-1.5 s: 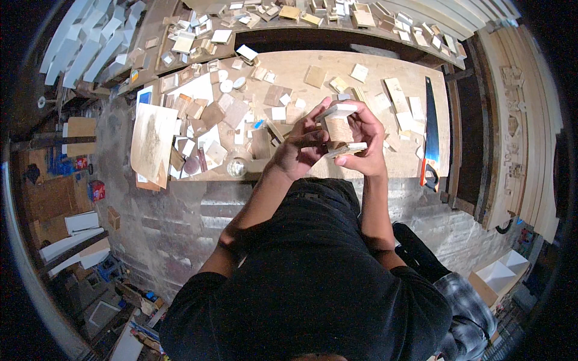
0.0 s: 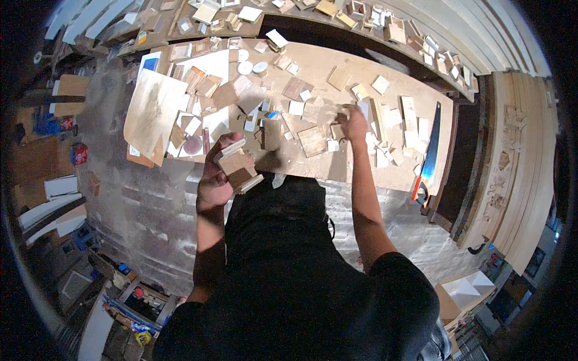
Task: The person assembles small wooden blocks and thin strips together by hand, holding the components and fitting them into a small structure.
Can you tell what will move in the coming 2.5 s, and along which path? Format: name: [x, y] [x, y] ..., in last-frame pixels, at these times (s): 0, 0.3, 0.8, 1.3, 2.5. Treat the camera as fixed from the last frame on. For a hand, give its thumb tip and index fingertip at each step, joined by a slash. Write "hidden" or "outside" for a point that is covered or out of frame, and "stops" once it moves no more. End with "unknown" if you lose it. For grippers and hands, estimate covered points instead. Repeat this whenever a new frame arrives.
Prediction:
small wooden box-like assembly: [238, 167] [227, 177] [222, 170] [211, 156] [184, 160]
small white square wood piece: [305, 95] [305, 95] [310, 94] [307, 102] [254, 113]
left hand: [224, 177]/[236, 135] [212, 186]/[221, 146] [210, 183]/[211, 141] [198, 170]/[193, 139] [176, 173]/[172, 149]
right hand: [346, 118]/[345, 106] [323, 102]/[320, 97] [314, 95]/[311, 89] [306, 107]/[306, 98] [257, 119]/[256, 112]

